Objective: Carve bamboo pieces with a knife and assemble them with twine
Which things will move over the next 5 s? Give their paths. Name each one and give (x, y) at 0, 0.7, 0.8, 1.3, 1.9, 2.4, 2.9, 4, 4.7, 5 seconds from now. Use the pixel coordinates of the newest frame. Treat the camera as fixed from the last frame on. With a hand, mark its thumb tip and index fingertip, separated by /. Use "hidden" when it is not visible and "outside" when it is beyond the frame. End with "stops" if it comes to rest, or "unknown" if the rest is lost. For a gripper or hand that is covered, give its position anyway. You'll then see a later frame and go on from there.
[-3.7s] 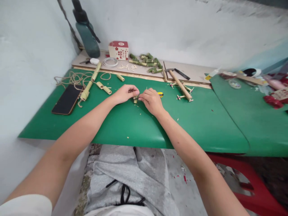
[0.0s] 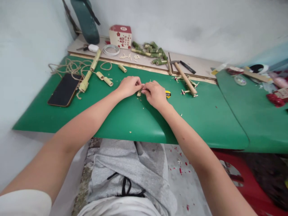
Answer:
right hand: (144, 90)/(143, 92) (142, 94)/(142, 95) (142, 93)/(142, 94) (142, 90)/(142, 92) (142, 91)/(142, 93) (140, 95)/(141, 97) (141, 91)/(141, 94) (139, 92)/(140, 94) (144, 90)/(143, 92) (142, 93)/(142, 95)

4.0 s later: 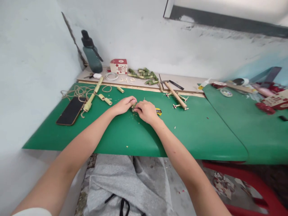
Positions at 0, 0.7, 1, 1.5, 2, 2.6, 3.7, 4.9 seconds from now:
yellow and black utility knife: (148, 110) (149, 111) (150, 111) (150, 110) (153, 108) (153, 107) (150, 105) (151, 107)
left hand: (135, 101)/(136, 104) (136, 100)/(135, 103) (136, 100)/(134, 102) (136, 100)/(135, 102) (135, 102)/(137, 102) (133, 105)/(138, 103) (140, 105)/(139, 104) (139, 106)/(138, 104)
right hand: (134, 108)/(135, 110) (138, 107)/(138, 109) (137, 109)/(137, 111) (137, 109)/(138, 111) (143, 102)/(142, 104) (144, 102)/(143, 103) (141, 103)/(139, 107) (141, 105)/(139, 108)

